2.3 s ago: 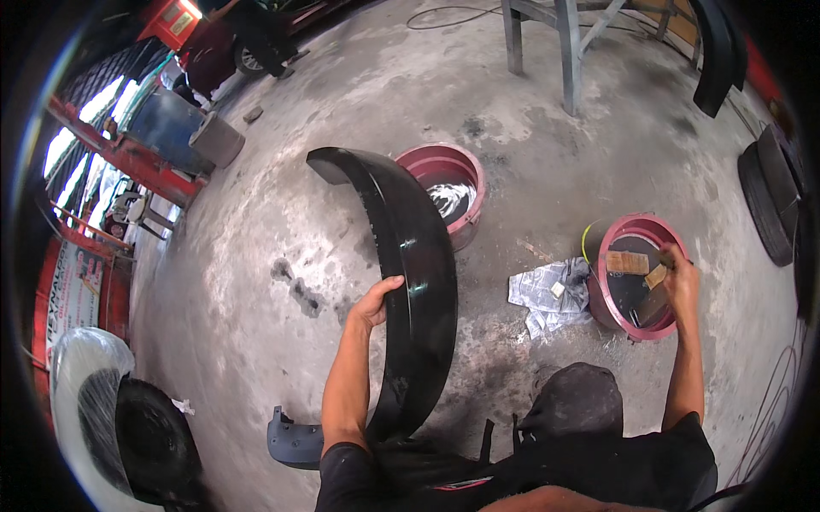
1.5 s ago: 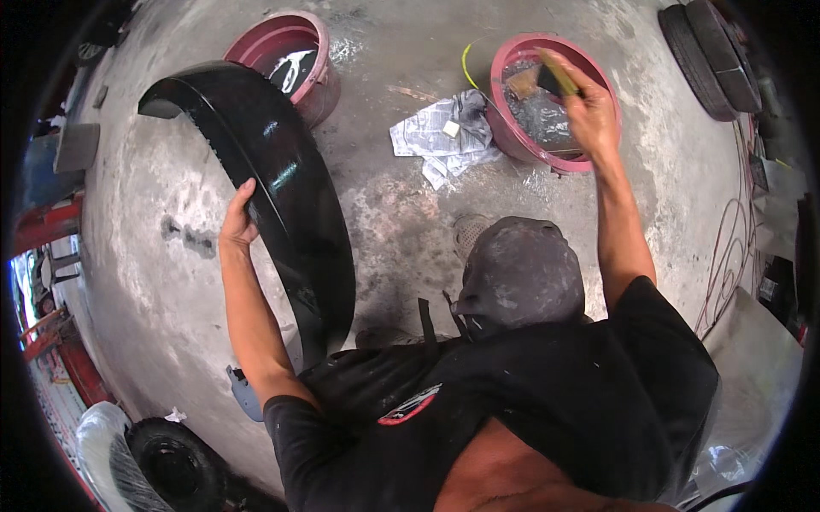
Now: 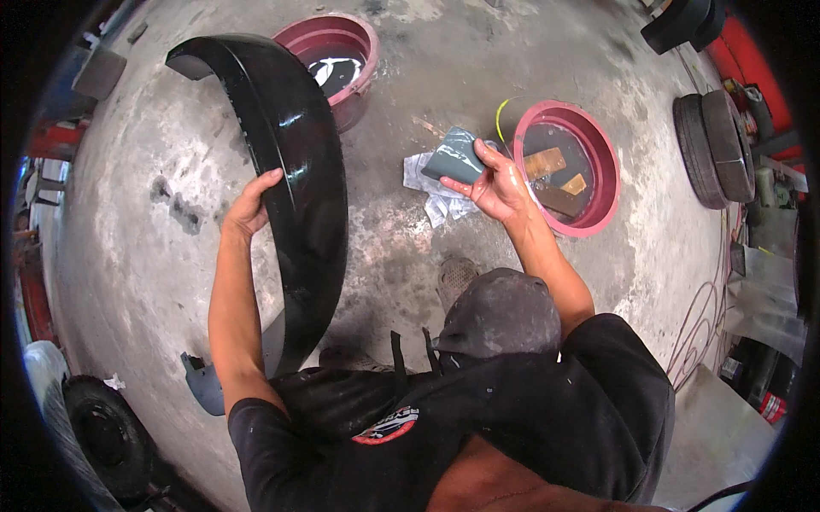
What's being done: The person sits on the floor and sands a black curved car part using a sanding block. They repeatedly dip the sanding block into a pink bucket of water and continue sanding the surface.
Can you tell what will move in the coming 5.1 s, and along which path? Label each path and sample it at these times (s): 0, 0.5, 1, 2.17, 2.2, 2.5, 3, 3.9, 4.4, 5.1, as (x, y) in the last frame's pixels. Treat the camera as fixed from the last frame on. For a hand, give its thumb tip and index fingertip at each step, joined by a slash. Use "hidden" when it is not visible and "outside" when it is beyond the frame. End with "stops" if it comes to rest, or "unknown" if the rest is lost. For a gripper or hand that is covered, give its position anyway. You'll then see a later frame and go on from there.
black curved fender flare: (307, 173) (302, 158) (298, 159) (262, 244) (262, 244) (262, 244) (262, 244) (262, 244) (262, 244) (313, 200)
folded gray and yellow sandpaper: (455, 157) (425, 167) (421, 155) (316, 158) (319, 162) (330, 175) (321, 160) (319, 91) (586, 86) (575, 144)
left hand: (277, 173)/(292, 170) (291, 176)/(299, 163) (297, 177)/(294, 159) (273, 143)/(280, 135) (273, 146)/(281, 138) (302, 148)/(299, 144) (280, 145)/(278, 141) (285, 120)/(278, 115) (320, 136)/(322, 128) (314, 248)/(294, 213)
right hand: (478, 140)/(459, 140) (439, 159)/(427, 153) (433, 147)/(419, 139) (359, 112)/(341, 96) (361, 111)/(341, 97) (364, 126)/(335, 111) (335, 148)/(346, 104) (403, 89)/(361, 115) (586, 97)/(578, 81) (579, 137)/(571, 129)

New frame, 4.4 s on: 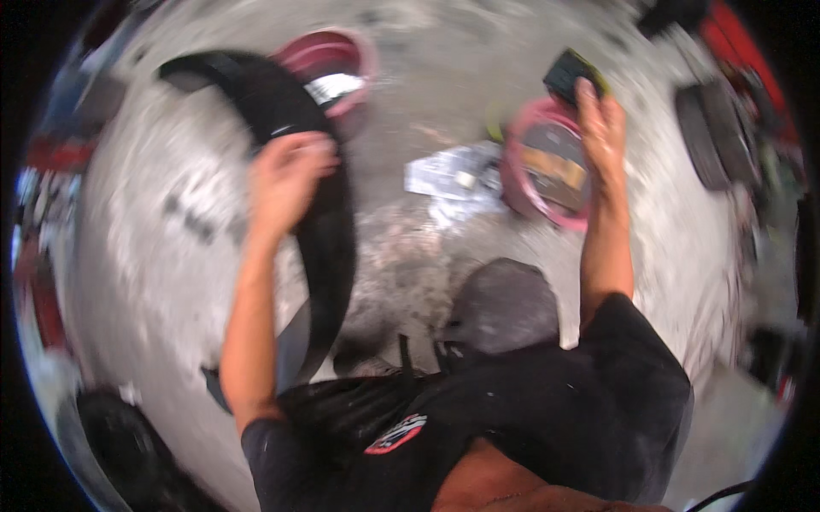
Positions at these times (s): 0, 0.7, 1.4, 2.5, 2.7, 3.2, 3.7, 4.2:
black curved fender flare: (325, 211) (317, 211) (312, 211) (304, 190) (283, 193) (297, 198) (298, 188) (274, 196)
folded gray and yellow sandpaper: (571, 77) (570, 135) (481, 172) (289, 74) (304, 124) (293, 89) (270, 72) (294, 121)
left hand: (321, 149)/(322, 141) (324, 255)/(303, 224) (334, 262)/(300, 229) (333, 269)/(313, 239) (331, 272)/(313, 245) (329, 270)/(312, 247) (330, 265)/(310, 241) (327, 263)/(308, 239)
right hand: (572, 87)/(564, 73) (573, 129)/(565, 121) (462, 196)/(458, 171) (262, 112)/(260, 95) (287, 169)/(273, 140) (263, 123)/(260, 101) (235, 101)/(236, 85) (266, 162)/(260, 133)

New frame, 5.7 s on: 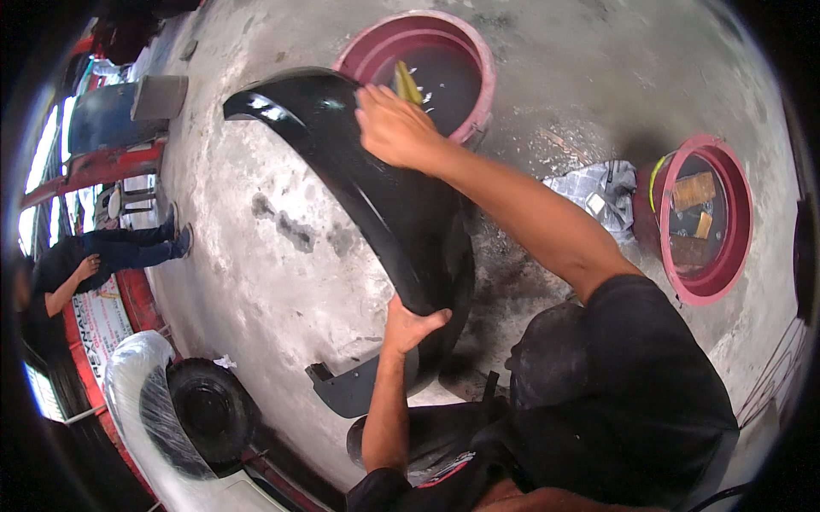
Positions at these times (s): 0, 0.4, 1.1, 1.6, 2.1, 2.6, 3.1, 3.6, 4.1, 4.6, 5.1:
black curved fender flare: (407, 224) (406, 233) (409, 222) (407, 245) (416, 244) (422, 246) (431, 243) (418, 243) (418, 214) (412, 229) (412, 203)
folded gray and yellow sandpaper: (404, 87) (418, 120) (358, 68) (361, 119) (369, 117) (354, 132) (349, 149) (391, 191) (303, 106) (334, 129) (297, 86)
left hand: (446, 315)/(431, 283) (443, 312)/(424, 281) (446, 315)/(432, 282) (442, 315)/(424, 284) (447, 314)/(429, 281) (447, 312)/(419, 267) (454, 308)/(418, 252) (446, 306)/(403, 250) (454, 306)/(412, 248) (446, 306)/(403, 251) (453, 306)/(415, 251)
right hand: (362, 119)/(367, 108) (386, 168)/(381, 139) (328, 117)/(322, 98) (336, 177)/(318, 145) (336, 173)/(323, 143) (357, 202)/(336, 188) (362, 202)/(344, 186) (393, 240)/(370, 222) (311, 161)/(295, 143) (329, 181)/(311, 157) (292, 132)/(274, 115)

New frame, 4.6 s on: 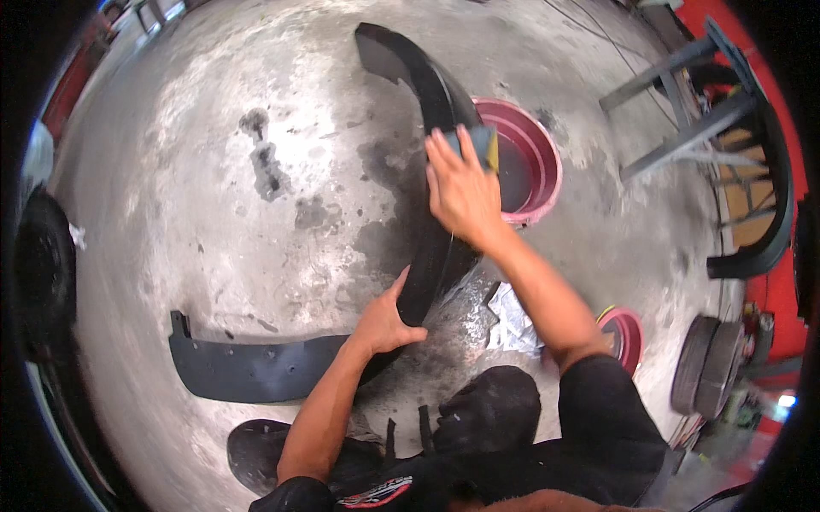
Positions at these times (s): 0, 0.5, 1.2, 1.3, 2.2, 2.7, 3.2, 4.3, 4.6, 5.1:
black curved fender flare: (436, 253) (448, 235) (450, 225) (450, 218) (449, 234) (442, 229) (431, 243) (426, 261) (430, 279) (454, 265)
folded gray and yellow sandpaper: (480, 146) (468, 90) (468, 75) (474, 83) (514, 172) (508, 128) (504, 136) (463, 271) (442, 333) (454, 322)
left hand: (423, 331)/(405, 264) (426, 334)/(413, 272) (425, 332)/(414, 273) (426, 332)/(416, 275) (423, 334)/(417, 290) (424, 337)/(416, 297) (414, 336)/(409, 304) (414, 333)/(413, 302) (415, 322)/(412, 284) (483, 250)/(462, 227)
right hand: (433, 168)/(436, 140) (427, 107)/(429, 83) (423, 85)/(427, 65) (428, 91)/(433, 69) (484, 155)/(490, 145) (478, 122)/(479, 114) (464, 132)/(470, 116) (459, 268)/(466, 252) (441, 350)/(423, 325) (455, 328)/(426, 308)

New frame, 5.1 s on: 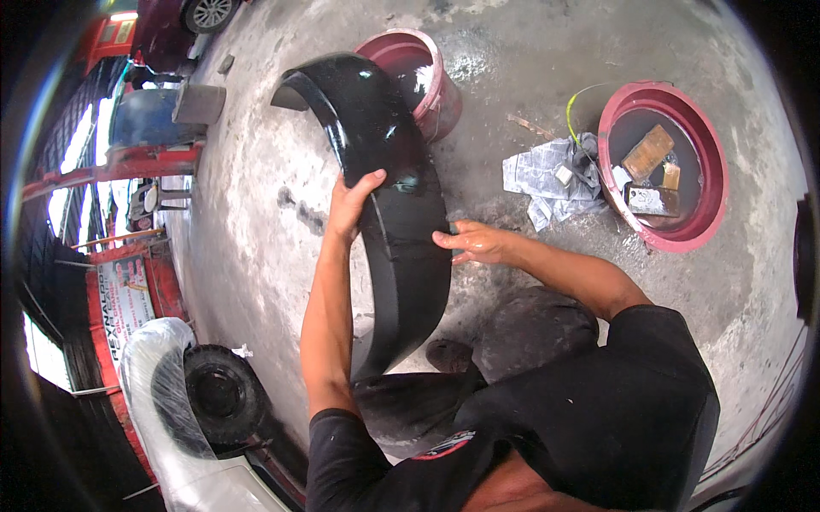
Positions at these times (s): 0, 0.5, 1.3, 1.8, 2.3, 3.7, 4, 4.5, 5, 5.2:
black curved fender flare: (395, 192) (406, 205) (409, 215) (411, 200) (401, 189) (385, 204) (371, 217) (377, 205) (392, 184) (385, 181)
folded gray and yellow sandpaper: (454, 230) (463, 238) (581, 161) (581, 159) (671, 136) hidden (420, 208) (427, 270) (435, 270) (427, 276)
left hand: (379, 171)/(376, 163) (410, 231)/(404, 211) (399, 256)/(407, 238) (401, 225)/(393, 202) (417, 218)/(365, 181) (384, 282)/(393, 258) (374, 239)/(390, 227) (367, 283)/(371, 270) (353, 237)/(367, 242) (314, 220)/(326, 223)
right hand: (433, 238)/(435, 233) (441, 243)/(444, 243) (561, 184)/(556, 167) (565, 186)/(562, 175) (659, 125)/(672, 130) (402, 191)/(409, 196) (398, 211)/(413, 204) (403, 259)/(412, 247) (410, 261)/(426, 252) (402, 264)/(421, 267)

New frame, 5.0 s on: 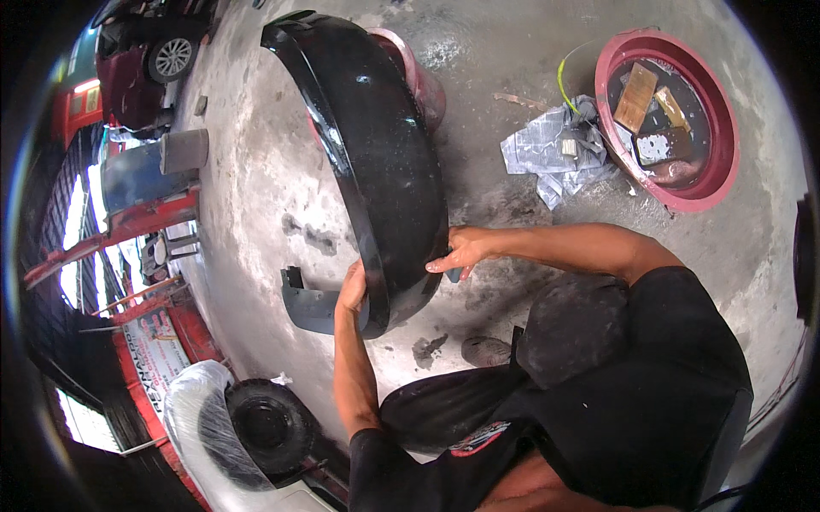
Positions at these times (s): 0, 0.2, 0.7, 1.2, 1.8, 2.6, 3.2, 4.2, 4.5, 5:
black curved fender flare: (391, 192) (383, 191) (354, 199) (352, 185) (346, 189) (388, 170) (378, 163) (379, 157) (378, 155) (388, 148)
folded gray and yellow sandpaper: (454, 271) (446, 280) (431, 302) (429, 262) (443, 234) (459, 201) (445, 130) (421, 91) (416, 88) (372, 36)
left hand: (364, 254)/(379, 255) (318, 249)/(332, 248) (367, 333)/(393, 292) (357, 340)/(378, 309) (371, 285)/(328, 284) (362, 98)/(340, 92) (357, 100)/(337, 96) (341, 98)/(325, 93) (337, 104)/(320, 99) (322, 102)/(323, 106)
right hand: (426, 269)/(441, 254) (418, 275)/(438, 271) (393, 302)/(410, 296) (404, 253)/(419, 258) (398, 257)/(438, 261) (447, 209)/(448, 189) (411, 168)/(406, 136) (381, 110)/(380, 81) (375, 106)/(372, 77) (347, 80)/(337, 57)

